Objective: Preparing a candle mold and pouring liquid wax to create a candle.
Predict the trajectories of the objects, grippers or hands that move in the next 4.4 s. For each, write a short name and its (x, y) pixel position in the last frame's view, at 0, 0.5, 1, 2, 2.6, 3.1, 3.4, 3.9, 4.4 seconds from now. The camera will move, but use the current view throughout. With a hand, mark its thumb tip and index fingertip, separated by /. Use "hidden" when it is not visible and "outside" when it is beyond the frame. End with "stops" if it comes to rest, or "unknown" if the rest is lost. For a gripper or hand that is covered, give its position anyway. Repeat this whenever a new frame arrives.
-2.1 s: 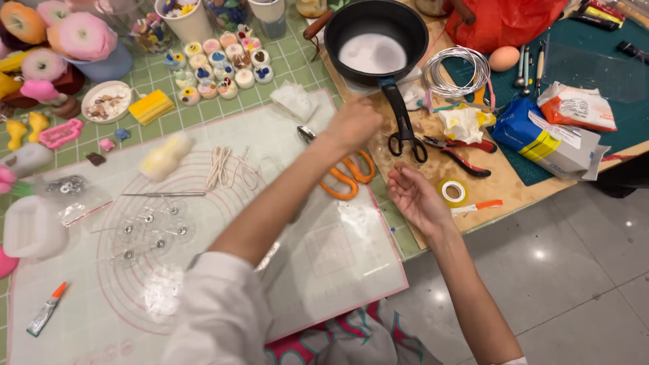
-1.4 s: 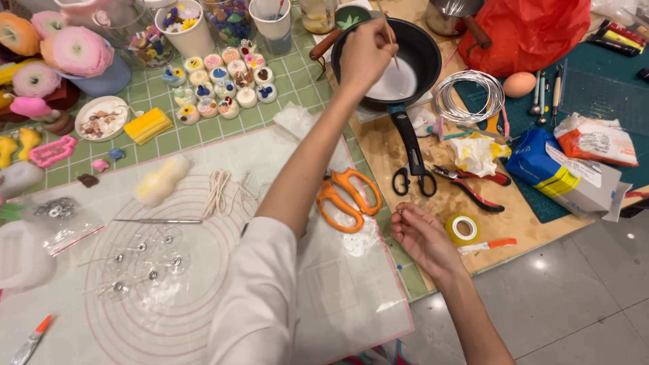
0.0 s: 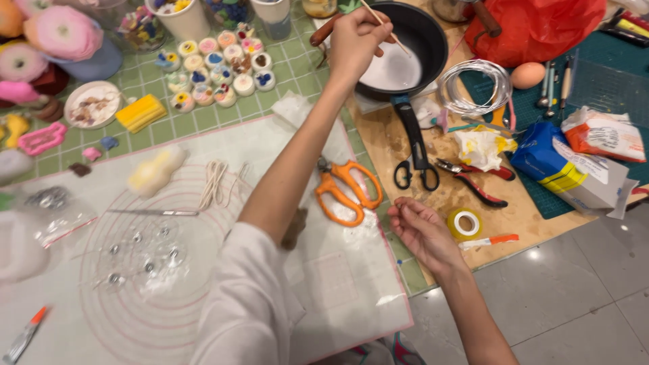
thin wooden stick: (386, 29) (226, 203) (242, 222) (247, 222) (233, 222) (245, 225) stops
left hand: (388, 24)/(385, 25) (246, 212)/(254, 208) (257, 232)/(265, 229) (259, 231)/(268, 230) (223, 224)/(232, 219) (217, 226)/(232, 217) (219, 226)/(235, 219) (223, 224)/(237, 218) (225, 223)/(237, 220)
right hand: (407, 207)/(397, 204) (396, 206)/(386, 201) (327, 238)/(322, 233) (325, 241)/(321, 234) (309, 244)/(303, 240) (306, 245)/(298, 246) (298, 251)/(290, 251) (304, 247)/(299, 248) (305, 247)/(298, 247)

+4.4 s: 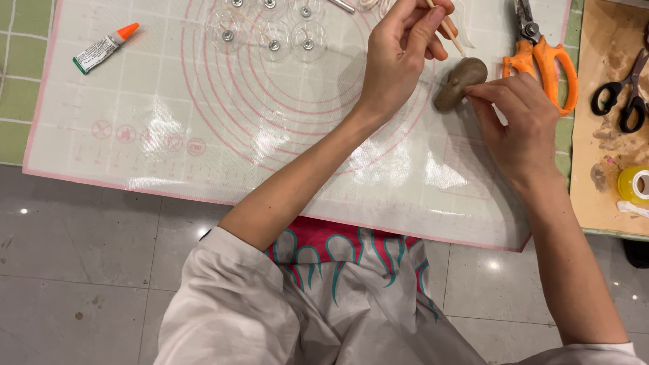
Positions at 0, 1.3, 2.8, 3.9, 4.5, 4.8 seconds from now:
thin wooden stick: (446, 26) hidden outside stops
brown wax figurine: (459, 84) (459, 84) (468, 82) (501, 49) (509, 48) (508, 49)
left hand: (438, 9)/(449, 15) (452, 11)/outside (453, 121)/(507, 42) (486, 82)/(528, 3) (495, 86)/(524, 41) (493, 86)/(517, 45)
right hand: (476, 99)/(476, 94) (482, 82)/(487, 76) (519, 77)/(515, 65) (540, 32)/(493, 17) (529, 50)/(501, 23) (527, 50)/(495, 29)

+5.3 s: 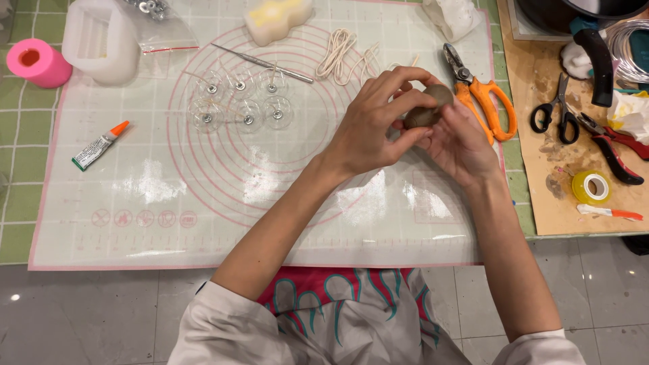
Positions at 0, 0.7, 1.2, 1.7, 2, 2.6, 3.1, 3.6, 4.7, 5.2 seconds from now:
brown wax figurine: (429, 105) (430, 102) (442, 95) (440, 97) (435, 98) (434, 101) (437, 102) (429, 103) (433, 99) (434, 101)
left hand: (426, 134)/(430, 106) (420, 125)/(420, 107) (413, 124)/(430, 100) (420, 115)/(412, 98) (424, 114)/(422, 107) (419, 111)/(419, 104) (416, 110)/(419, 96) (401, 112)/(409, 113) (426, 112)/(412, 100) (419, 109)/(420, 99)
right hand: (449, 106)/(422, 81) (438, 108)/(432, 72) (448, 100)/(448, 65) (449, 101)/(445, 66) (458, 97)/(445, 67) (445, 102)/(441, 71) (439, 107)/(451, 70) (432, 106)/(443, 71) (447, 102)/(444, 75) (445, 104)/(444, 75)

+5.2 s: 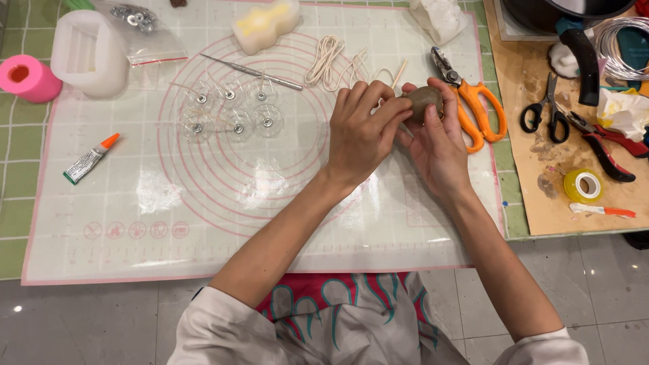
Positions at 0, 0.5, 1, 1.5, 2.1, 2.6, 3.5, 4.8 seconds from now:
brown wax figurine: (422, 104) (416, 110) (416, 110) (417, 115) (415, 138) (419, 142) (419, 142) (416, 137)
left hand: (407, 112)/(407, 103) (397, 100)/(393, 98) (367, 77)/(379, 82) (365, 76)/(377, 79) (366, 78)/(376, 82) (388, 93)/(394, 100) (388, 95)/(398, 94) (381, 86)/(386, 91)
right hand: (433, 107)/(431, 79) (437, 104)/(429, 80) (418, 113)/(422, 80) (453, 94)/(419, 84) (431, 114)/(415, 112) (403, 113)/(410, 90) (450, 91)/(453, 89) (422, 146)/(429, 120)

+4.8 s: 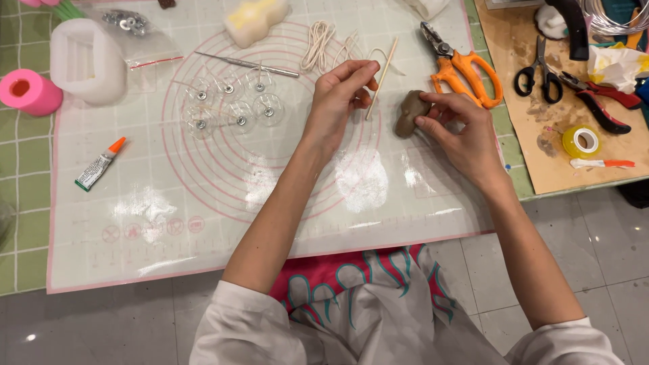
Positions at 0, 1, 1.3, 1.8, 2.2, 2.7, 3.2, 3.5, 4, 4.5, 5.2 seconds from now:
left hand: (372, 66)/(377, 71) (373, 67)/(378, 72) (376, 70)/(381, 75) (401, 96)/(406, 99) (403, 98)/(406, 100) (401, 97)/(406, 100) (400, 95)/(405, 99) (397, 90)/(401, 96) (383, 76)/(387, 81) (417, 106)/(422, 105) (483, 63)/(488, 64)
right hand: (418, 122)/(422, 96) (444, 137)/(445, 132) (442, 138)/(442, 134) (446, 138)/(449, 130) (447, 134)/(452, 128) (448, 133)/(452, 127) (477, 114)/(503, 105) (478, 119)/(484, 100) (493, 119)/(497, 108) (443, 122)/(453, 95) (505, 74)/(512, 59)

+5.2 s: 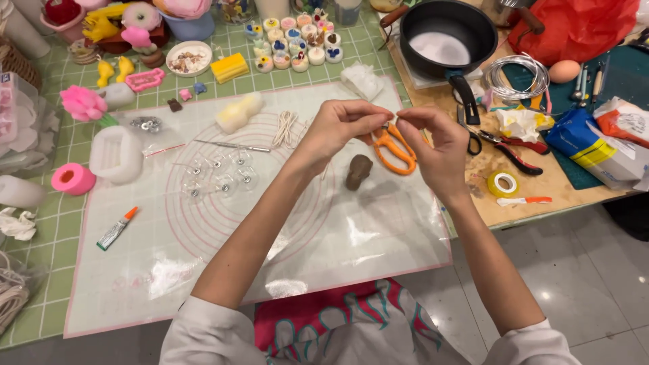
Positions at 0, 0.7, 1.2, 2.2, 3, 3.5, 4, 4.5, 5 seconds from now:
black saucepan with white wax: (447, 41) (447, 41) (447, 41) (431, 73) (481, 34) outside outside outside outside
left hand: (381, 119)/(389, 119) (386, 94)/(386, 97) (401, 42)/(403, 47) (468, 50)/(467, 34) outside outside outside outside (502, 13)/(499, 27)
right hand: (400, 125)/(402, 114) (419, 126)/(414, 121) (538, 46)/(528, 49) (529, 20)/(520, 33) outside outside outside outside outside

